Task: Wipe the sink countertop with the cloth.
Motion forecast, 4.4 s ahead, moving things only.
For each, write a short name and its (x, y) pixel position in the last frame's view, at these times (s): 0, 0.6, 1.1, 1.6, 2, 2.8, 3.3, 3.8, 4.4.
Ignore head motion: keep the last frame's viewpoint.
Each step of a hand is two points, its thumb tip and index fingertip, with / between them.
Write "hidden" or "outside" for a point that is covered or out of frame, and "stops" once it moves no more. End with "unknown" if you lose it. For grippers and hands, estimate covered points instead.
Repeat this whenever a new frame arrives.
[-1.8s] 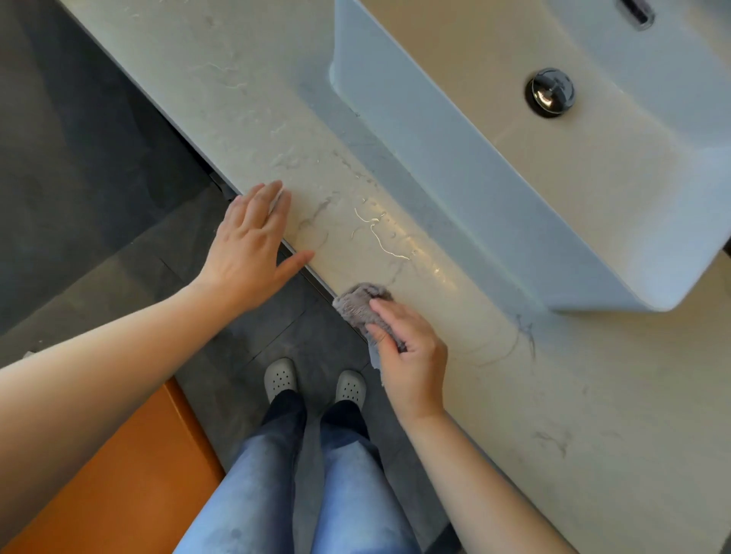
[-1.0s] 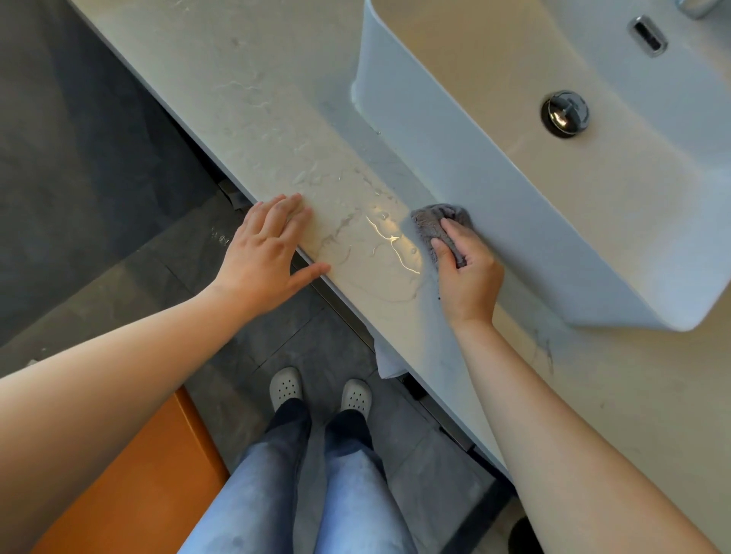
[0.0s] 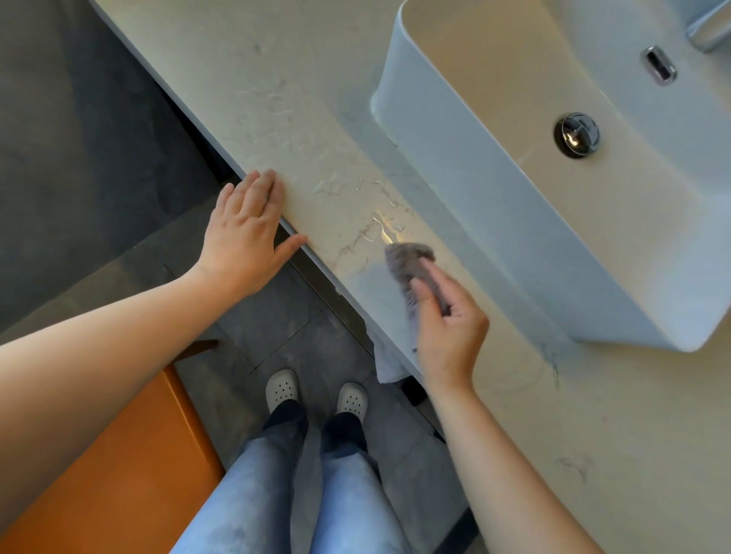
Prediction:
small grey cloth: (412, 271) (431, 210) (367, 241) (414, 232) (411, 193) (327, 241) (406, 165) (381, 148) (296, 231)
left hand: (302, 236)/(274, 179) (305, 236)/(276, 179) (301, 234)/(276, 181) (298, 236)/(276, 183) (301, 233)/(277, 184) (274, 222)/(275, 185) (268, 202)/(262, 175) (263, 186)/(235, 124) (247, 177)/(241, 132)
right hand: (414, 285)/(428, 257) (427, 222)/(436, 203) (368, 261)/(374, 238) (416, 231)/(429, 205) (411, 207)/(419, 188) (336, 257)/(335, 233) (406, 174)/(415, 155) (381, 156)/(391, 140) (303, 233)/(301, 208)

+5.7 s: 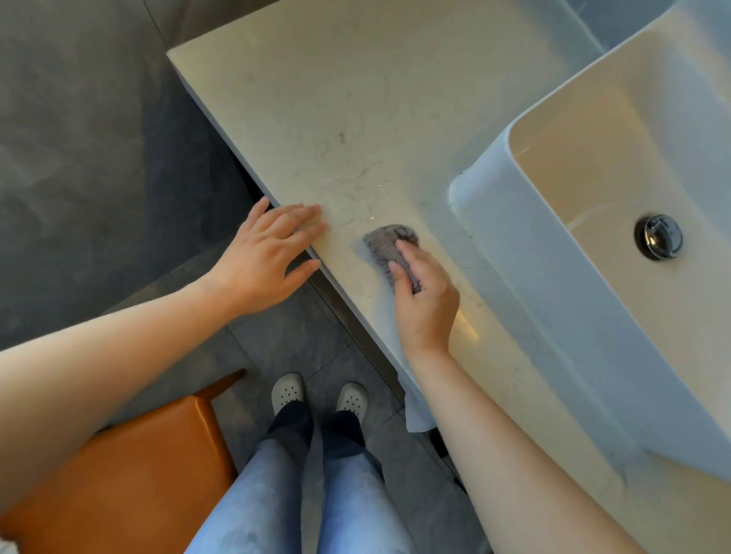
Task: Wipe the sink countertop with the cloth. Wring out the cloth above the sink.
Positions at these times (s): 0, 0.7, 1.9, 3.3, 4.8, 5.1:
small grey cloth: (392, 249) (445, 218) (366, 287) outside outside outside
left hand: (318, 262)/(320, 222) (300, 237)/(286, 184) (279, 203)/(284, 194) outside outside outside
right hand: (393, 266)/(401, 244) (448, 229)/(457, 210) (366, 268)/(356, 251) outside outside outside

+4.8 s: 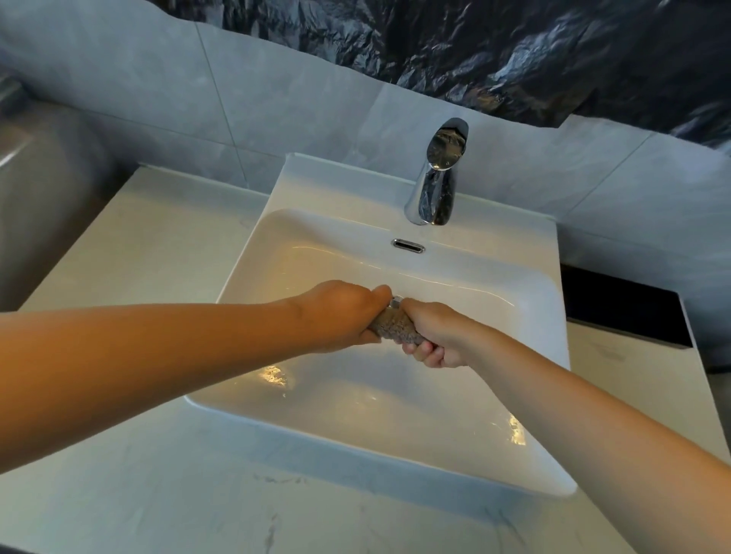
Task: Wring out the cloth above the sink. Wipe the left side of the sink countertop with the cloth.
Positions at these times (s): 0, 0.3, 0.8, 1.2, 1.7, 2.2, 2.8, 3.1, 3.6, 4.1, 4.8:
small grey cloth: (395, 324) (395, 313) (389, 334) (403, 328) (412, 314) (408, 326) (417, 335) (426, 348) (394, 341) (188, 375) outside
left hand: (389, 330)/(386, 305) (394, 327)/(385, 334) (384, 362)/(363, 348) (391, 329)/(395, 308) (407, 327)/(392, 311) (415, 355)/(404, 363) (411, 335)/(408, 312) (406, 353)/(401, 331) (381, 342)/(371, 342) (149, 352)/(167, 334) outside
right hand: (399, 309)/(397, 336) (429, 304)/(422, 278) (406, 299)/(401, 340) (404, 316)/(410, 343) (424, 284)/(415, 313) (442, 291)/(420, 306) (424, 324)/(425, 351) (423, 343)/(438, 369) (415, 338)/(413, 314) (179, 358)/(198, 337) outside

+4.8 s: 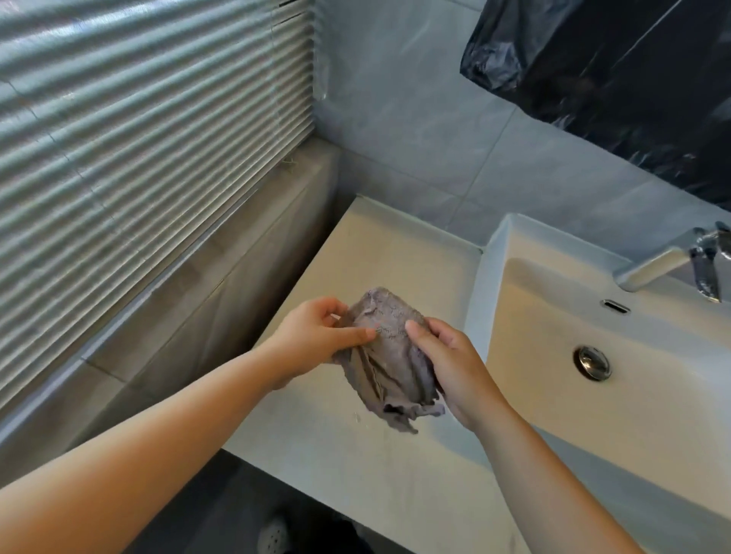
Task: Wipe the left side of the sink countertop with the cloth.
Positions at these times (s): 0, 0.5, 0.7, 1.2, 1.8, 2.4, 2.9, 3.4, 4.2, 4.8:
small grey cloth: (388, 356) (395, 294) (422, 268) (431, 259) (455, 251) (462, 258) (421, 245) (442, 249) (406, 225) (397, 223)
left hand: (378, 326)/(360, 327) (367, 288)/(361, 292) (350, 271)/(347, 270) (321, 249)/(322, 251) (329, 253)/(319, 262) stops
right hand: (401, 319)/(399, 339) (408, 263)/(404, 265) (430, 243)/(429, 251) (434, 253)/(438, 264) (467, 247)/(480, 225) (464, 257)/(473, 239) (422, 241)/(424, 229) (442, 246)/(444, 232) (403, 223)/(400, 209) (407, 232)/(411, 224)

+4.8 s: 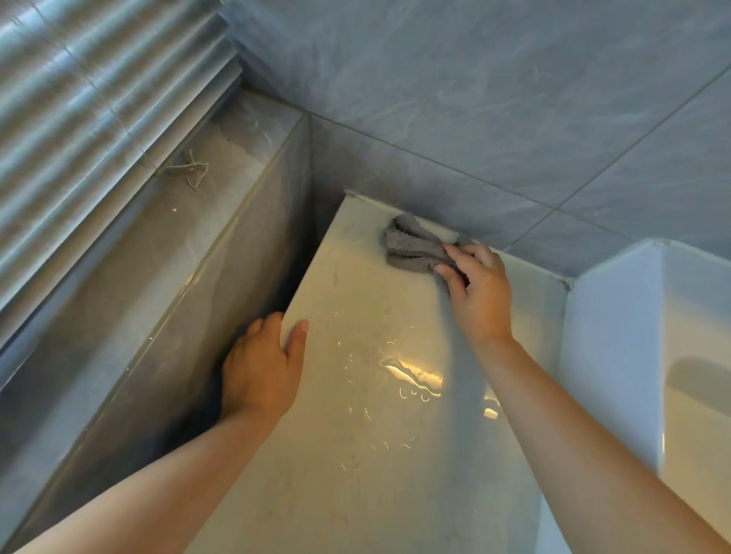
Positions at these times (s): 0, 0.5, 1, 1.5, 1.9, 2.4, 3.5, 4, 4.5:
small grey cloth: (419, 248) (386, 280) (387, 223) (370, 229) (348, 206) (337, 273) (381, 224) (305, 296) (401, 269)
left hand: (300, 324)/(285, 332) (300, 324)/(285, 335) (300, 322)/(290, 330) (300, 324)/(288, 334) (299, 323)/(292, 330) (270, 338)/(274, 338) (264, 354)/(273, 364) (265, 355)/(274, 364) (277, 357)/(272, 369)
right hand: (439, 267)/(445, 248) (394, 288)/(396, 267) (392, 228)/(397, 214) (376, 232)/(377, 226) (351, 207)/(356, 197) (344, 272)/(343, 268) (385, 226)/(391, 218) (307, 309)/(311, 286) (400, 274)/(398, 267)

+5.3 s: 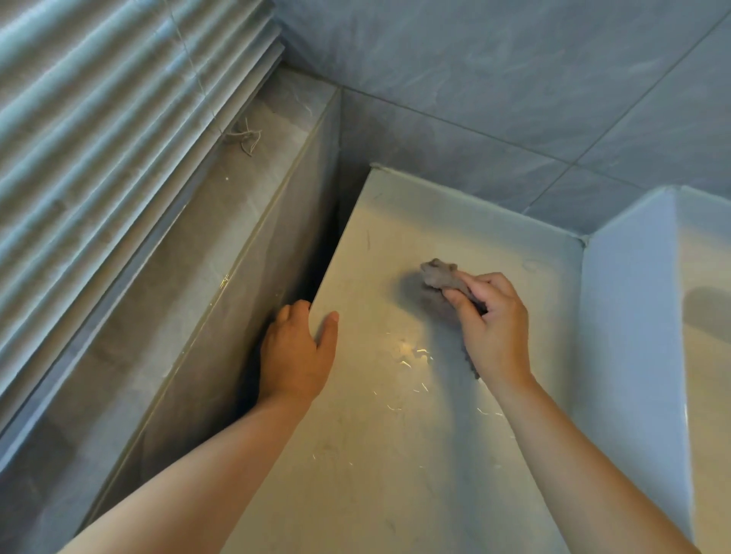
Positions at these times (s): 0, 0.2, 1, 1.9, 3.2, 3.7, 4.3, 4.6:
small grey cloth: (448, 284) (492, 254) (523, 279) (540, 286) (546, 365) (478, 391) (548, 375) (502, 368)
right hand: (449, 289)/(452, 269) (490, 258)/(493, 245) (526, 284)/(528, 268) (546, 289)/(559, 277) (536, 372)/(565, 358) (484, 388)/(490, 362) (535, 391)/(568, 375) (494, 389)/(514, 364)

